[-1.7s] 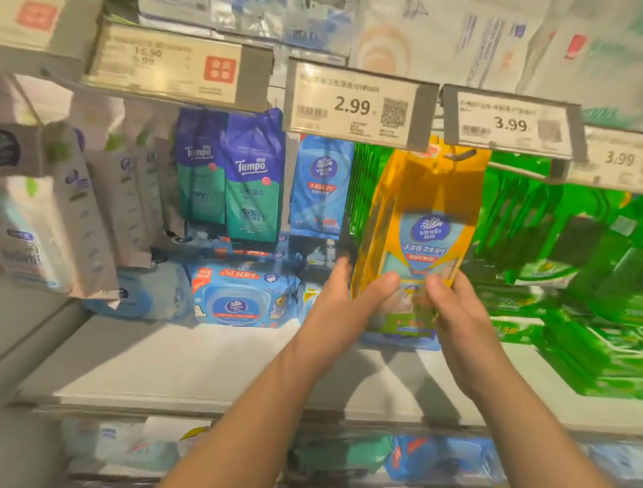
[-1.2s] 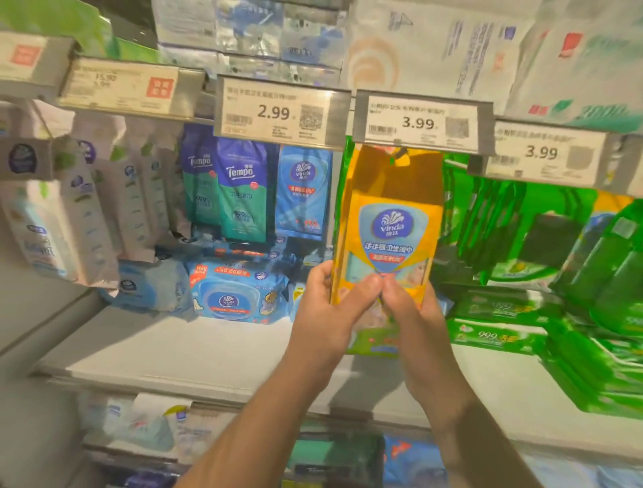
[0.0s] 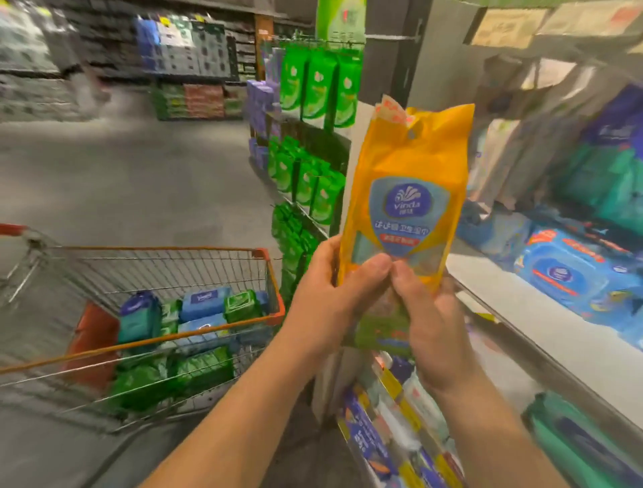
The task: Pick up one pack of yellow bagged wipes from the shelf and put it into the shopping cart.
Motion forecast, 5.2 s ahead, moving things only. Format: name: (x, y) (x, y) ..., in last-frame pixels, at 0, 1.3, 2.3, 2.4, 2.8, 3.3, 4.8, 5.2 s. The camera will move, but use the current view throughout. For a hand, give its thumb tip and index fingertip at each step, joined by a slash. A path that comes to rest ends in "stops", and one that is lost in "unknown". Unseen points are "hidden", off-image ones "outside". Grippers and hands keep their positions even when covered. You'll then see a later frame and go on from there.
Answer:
yellow Vinda wipes pack: (402, 226) (131, 238) (156, 303) (158, 307) (165, 308) (161, 301) hidden (55, 279)
left hand: (379, 263)/(363, 243) (123, 232)/(137, 256) (132, 312)/(125, 317) (133, 323)/(128, 323) (137, 327)/(124, 326) (144, 313)/(122, 311) (146, 213)/(161, 176) (273, 280)/(303, 217)
right hand: (387, 258)/(383, 243) (129, 240)/(132, 248) (152, 304)/(161, 307) (154, 308)/(160, 311) (165, 306)/(170, 314) (165, 303)/(171, 309) (188, 209)/(222, 191) (342, 290)/(390, 264)

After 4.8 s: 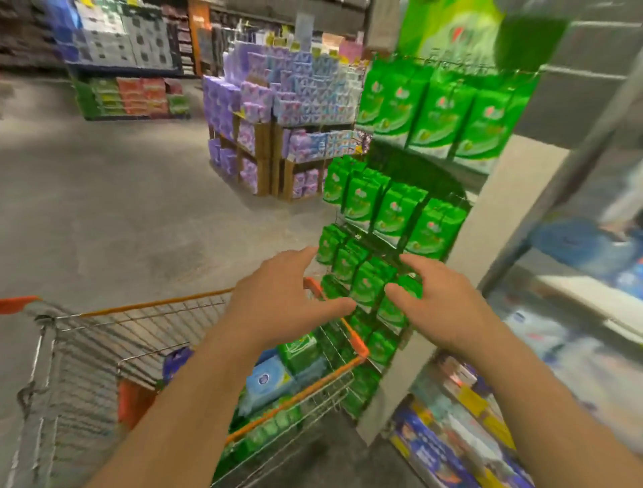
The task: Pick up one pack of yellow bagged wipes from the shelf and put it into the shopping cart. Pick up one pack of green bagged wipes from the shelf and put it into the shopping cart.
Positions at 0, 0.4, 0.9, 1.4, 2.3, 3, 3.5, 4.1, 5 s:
left hand: (354, 300)/(316, 238) outside/(586, 294) outside outside outside outside outside unknown
right hand: (380, 282)/(395, 250) outside outside outside outside outside outside unknown

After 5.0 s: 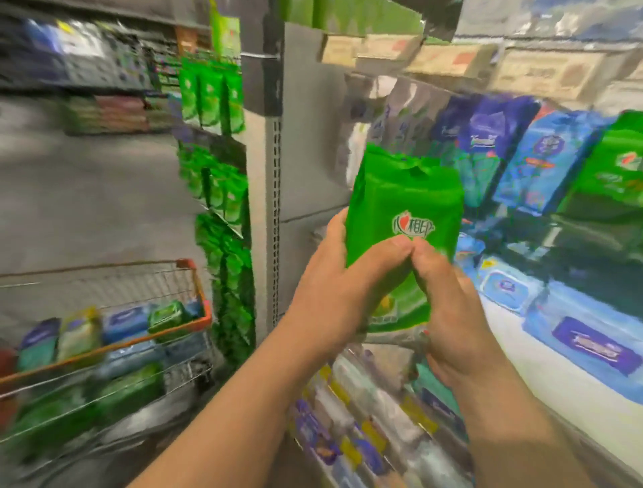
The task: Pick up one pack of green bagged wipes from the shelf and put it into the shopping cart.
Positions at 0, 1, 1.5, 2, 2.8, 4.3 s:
green 999 wipes bag with white bottom: (402, 244) (100, 225) (83, 227) outside (108, 360) (76, 304)
left hand: (416, 251)/(397, 218) (117, 226)/(126, 233) (97, 229)/(96, 246) (23, 249)/(19, 262) (99, 359)/(94, 386) (81, 270)/(62, 264)
right hand: (398, 244)/(389, 235) (122, 225)/(118, 236) (100, 223)/(92, 245) (26, 244)/(28, 261) (114, 357)/(121, 360) (108, 259)/(124, 257)

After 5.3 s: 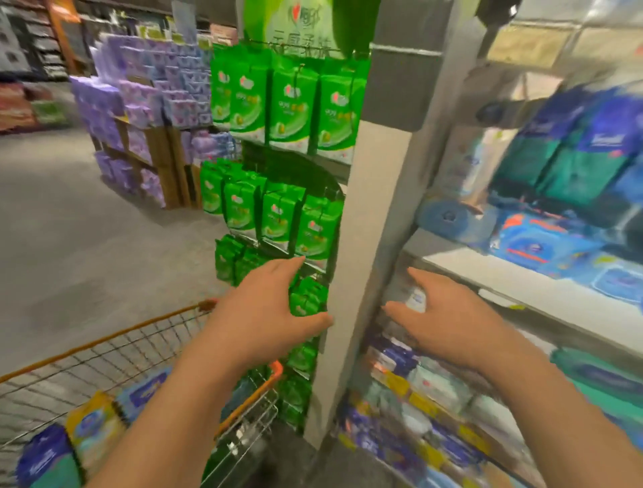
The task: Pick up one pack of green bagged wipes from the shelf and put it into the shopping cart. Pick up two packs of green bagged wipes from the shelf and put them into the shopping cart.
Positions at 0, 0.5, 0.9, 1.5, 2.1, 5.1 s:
green 999 mini wipes multipack: hidden hidden outside outside outside (523, 462)
left hand: (334, 313)/(303, 246) outside/(590, 287) outside outside outside outside/(465, 444)
right hand: (382, 301)/(403, 265) outside outside outside outside (475, 452)/(455, 448)

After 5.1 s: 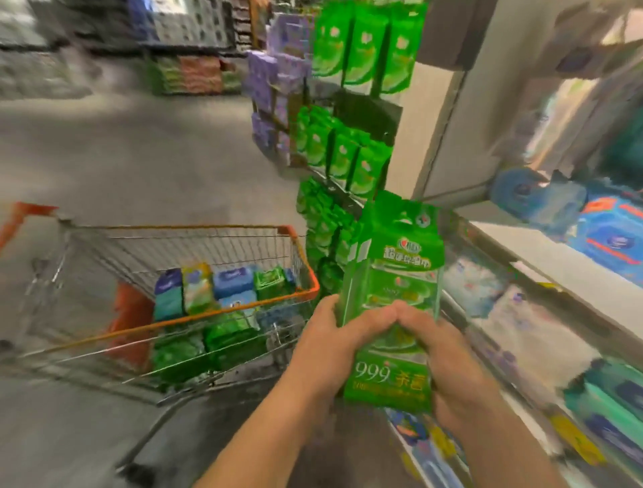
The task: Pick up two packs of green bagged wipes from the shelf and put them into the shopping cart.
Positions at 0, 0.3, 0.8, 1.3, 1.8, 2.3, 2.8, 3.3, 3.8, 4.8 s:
green 999 mini wipes multipack: (394, 302) (277, 236) (172, 220) (134, 221) (179, 309) (183, 326) (172, 328) stops
left hand: (402, 321)/(377, 304) (275, 241)/(267, 249) (174, 227)/(173, 238) (131, 221)/(137, 233) (172, 309)/(168, 317) (173, 327)/(164, 337) (169, 292)/(160, 294) (149, 222)/(126, 218) (156, 212)/(134, 201) (198, 277)/(188, 280)
right hand: (381, 310)/(374, 312) (272, 236)/(268, 248) (180, 220)/(180, 231) (166, 226)/(173, 240) (187, 302)/(201, 309) (182, 308)/(208, 322) (203, 293)/(220, 299) (184, 222)/(199, 218) (188, 208)/(199, 198) (205, 283)/(218, 287)

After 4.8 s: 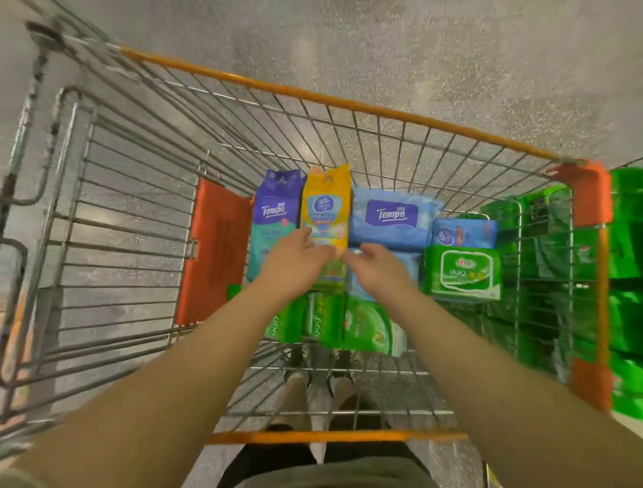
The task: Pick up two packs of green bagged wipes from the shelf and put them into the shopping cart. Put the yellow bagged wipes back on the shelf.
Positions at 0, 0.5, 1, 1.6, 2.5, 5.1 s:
left hand: (333, 248)/(313, 228) (329, 249)/(310, 238) (318, 250)/(322, 246) (309, 262)/(315, 250) unknown
right hand: (342, 250)/(361, 245) (317, 245)/(328, 243) (309, 237)/(320, 245) (303, 246)/(318, 243) unknown

